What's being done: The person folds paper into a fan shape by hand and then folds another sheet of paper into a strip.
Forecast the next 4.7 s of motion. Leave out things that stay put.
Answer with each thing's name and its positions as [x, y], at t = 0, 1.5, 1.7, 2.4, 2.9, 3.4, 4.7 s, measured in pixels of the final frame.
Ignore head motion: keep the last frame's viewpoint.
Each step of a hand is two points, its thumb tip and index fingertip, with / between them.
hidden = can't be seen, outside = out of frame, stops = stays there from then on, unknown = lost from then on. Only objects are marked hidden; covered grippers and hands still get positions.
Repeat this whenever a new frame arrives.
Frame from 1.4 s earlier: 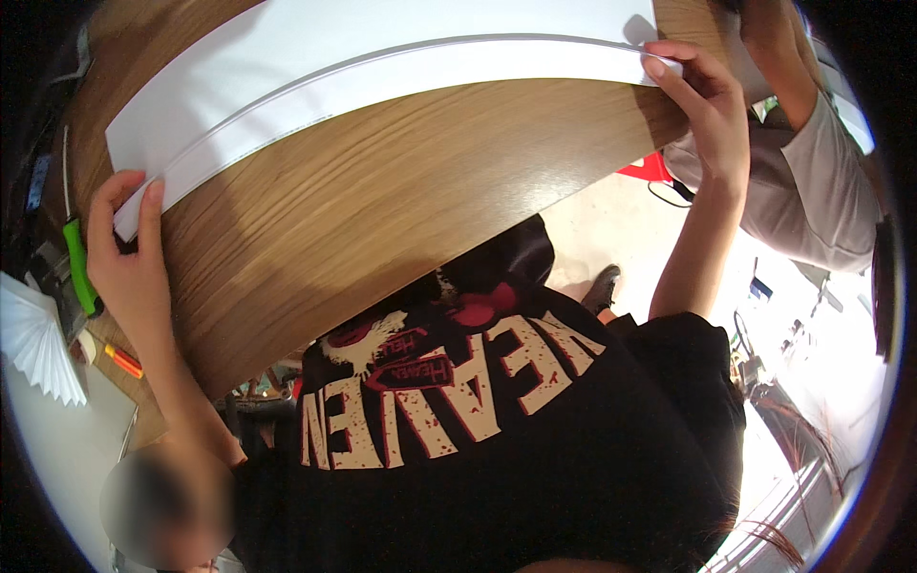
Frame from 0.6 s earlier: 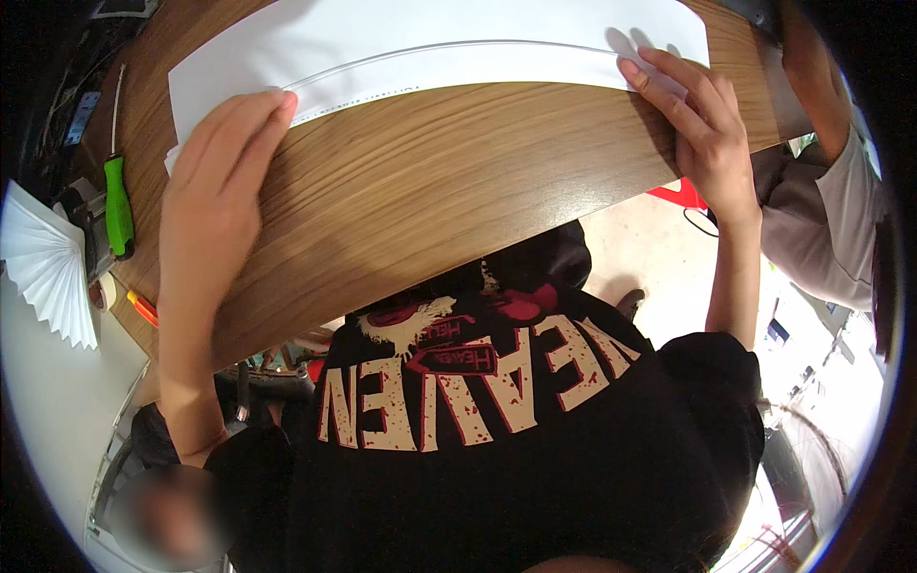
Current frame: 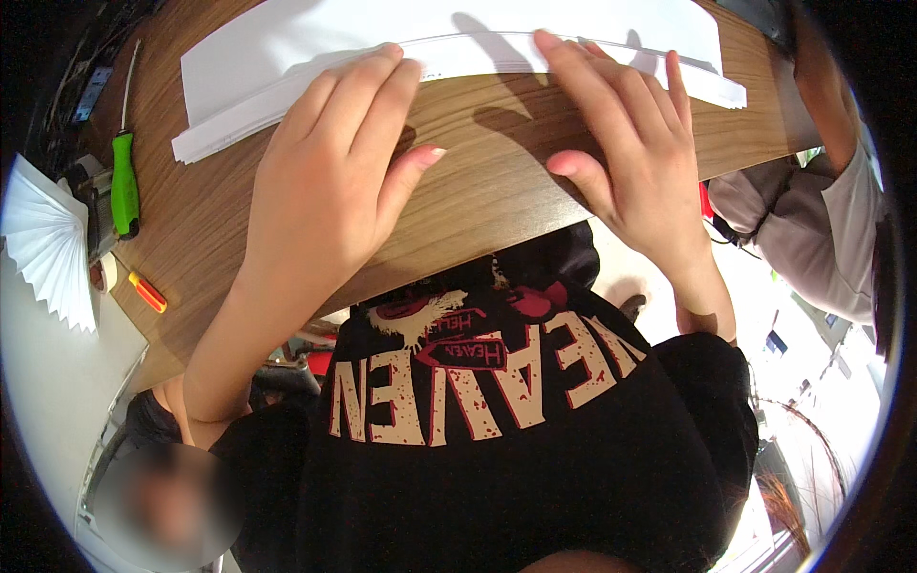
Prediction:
white pleated paper sheet: [458, 40] hidden [483, 3] [482, 54] [476, 37] [476, 43] [519, 40]
right hand: [533, 172]/[534, 62] outside [570, 83]/[541, 33] [581, 121]/[575, 91] [584, 50]/[607, 38] [580, 65]/[609, 43] [693, 60]/[715, 45]

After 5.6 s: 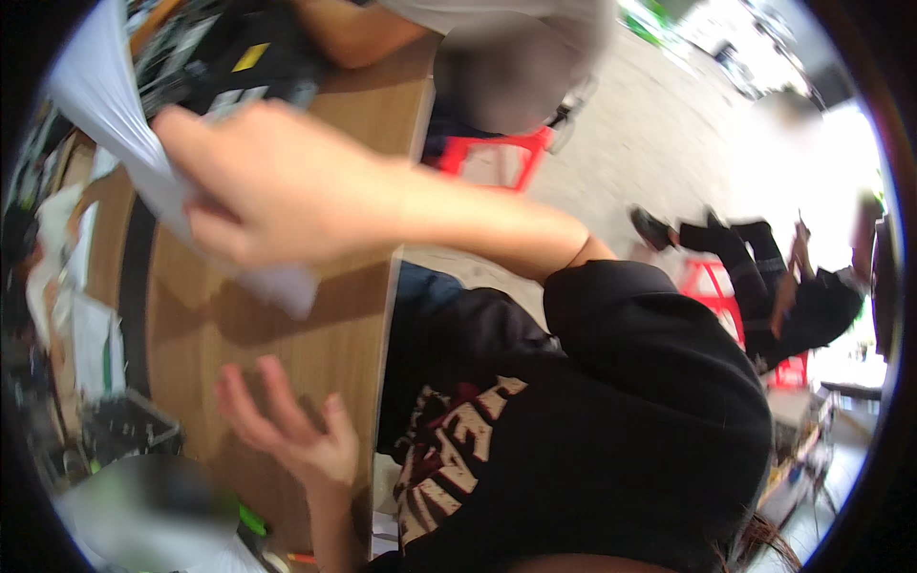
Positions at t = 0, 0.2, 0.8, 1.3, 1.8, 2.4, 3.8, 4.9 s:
white pleated paper sheet: [165, 179] [127, 348] [296, 362] [289, 367] [284, 365] [285, 365] [286, 341] [205, 375]
left hand: [327, 395]/[267, 358] [309, 404]/[284, 394] [321, 428]/[306, 403] [279, 403]/[273, 398] [272, 400]/[269, 401] [277, 401]/[270, 402] [304, 441]/[281, 427] [234, 406]/[206, 394]
right hand: [198, 204]/[187, 156] [170, 330]/[170, 317] [344, 319]/[319, 329] [298, 312]/[292, 310] [292, 313]/[285, 308] [295, 309]/[288, 304] [350, 265]/[343, 263] [225, 343]/[202, 347]

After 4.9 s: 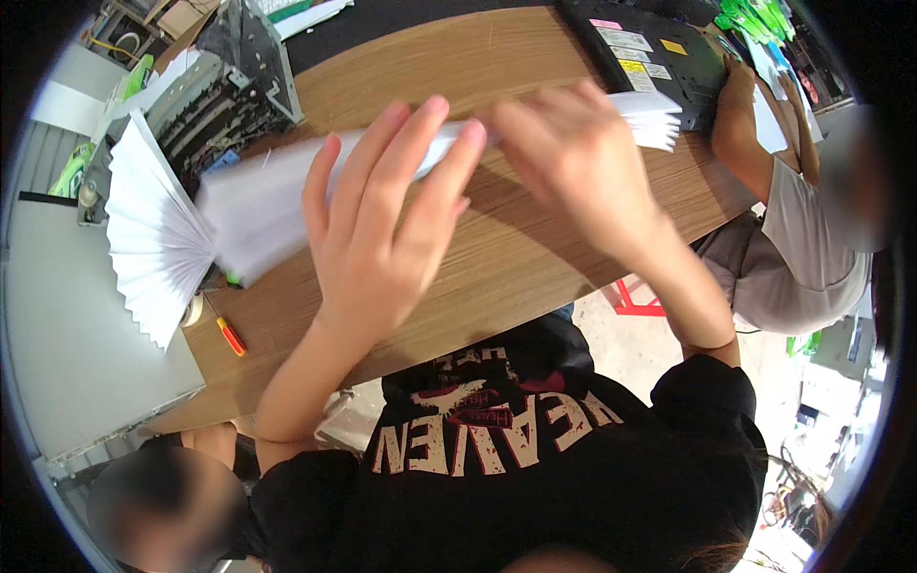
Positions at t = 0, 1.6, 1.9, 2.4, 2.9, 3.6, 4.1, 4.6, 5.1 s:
white pleated paper sheet: [466, 136] [479, 207] [478, 207] [475, 204] [471, 206] [477, 207] [469, 136] [498, 59] [549, 27]
left hand: [444, 188]/[462, 150] [420, 206]/[409, 206] [422, 204]/[410, 203] [419, 207]/[374, 213] [379, 196]/[354, 145] [466, 221]/[472, 185] [483, 147]/[484, 145] [465, 60]/[496, 25] [516, 156]/[539, 135]
right hand: [510, 147]/[499, 121] [545, 186]/[545, 179] [545, 189]/[557, 178] [544, 188]/[560, 177] [549, 186]/[539, 154] [603, 189]/[593, 159] [584, 158]/[588, 123] [502, 54]/[500, 15] [561, 66]/[594, 54]

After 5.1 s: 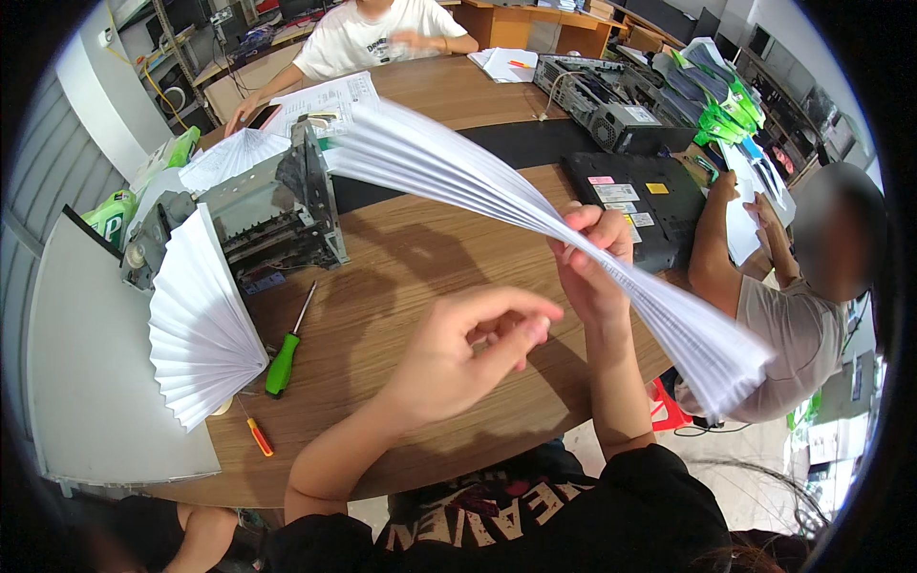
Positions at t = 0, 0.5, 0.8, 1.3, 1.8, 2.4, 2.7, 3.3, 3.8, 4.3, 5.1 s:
white pleated paper sheet: [562, 232] [503, 270] [487, 262] [487, 262] [468, 269] [456, 264] [451, 267] [397, 248] [486, 273] [506, 327] [477, 271]
left hand: [533, 333]/[549, 315] [502, 274]/[522, 251] [480, 252]/[488, 229] [485, 258]/[492, 251] [466, 250]/[461, 246] [454, 245]/[450, 243] [444, 237]/[442, 236] [385, 202]/[394, 198] [482, 287]/[484, 286] [501, 335]/[498, 338] [474, 270]/[468, 266]
right hand: [568, 265]/[591, 252] [515, 301]/[518, 294] [512, 273]/[506, 244] [505, 274]/[503, 247] [475, 301]/[470, 280] [455, 321]/[452, 319] [461, 332]/[449, 324] [455, 393]/[424, 377] [497, 248]/[467, 243] [647, 198]/[631, 169] [486, 273]/[484, 237]

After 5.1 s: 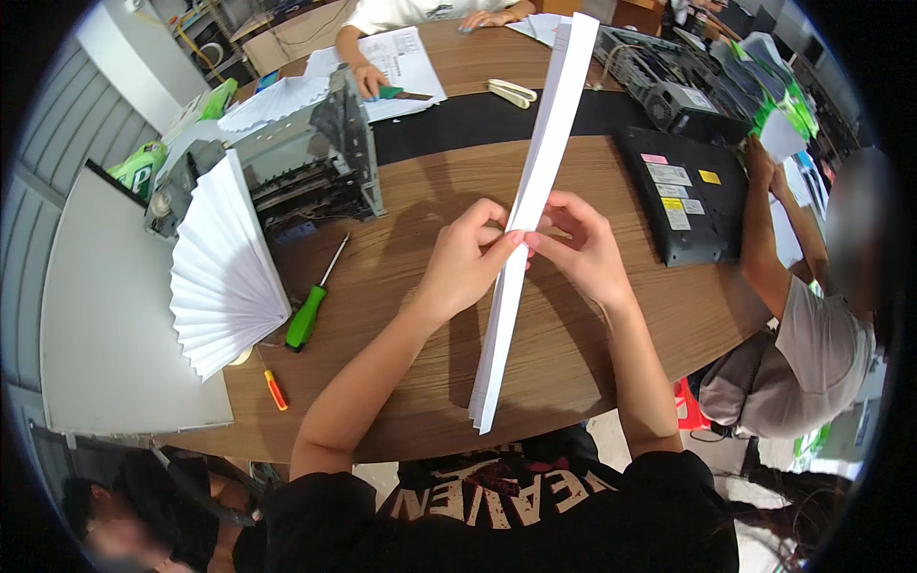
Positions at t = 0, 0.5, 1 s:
white pleated paper sheet: [519, 236] [520, 231] [591, 340]
left hand: [516, 235]/[510, 230] [504, 222]/[511, 228] [506, 214]/[525, 211]
right hand: [529, 239]/[530, 201] [529, 230]/[534, 213] [537, 246]/[539, 218]

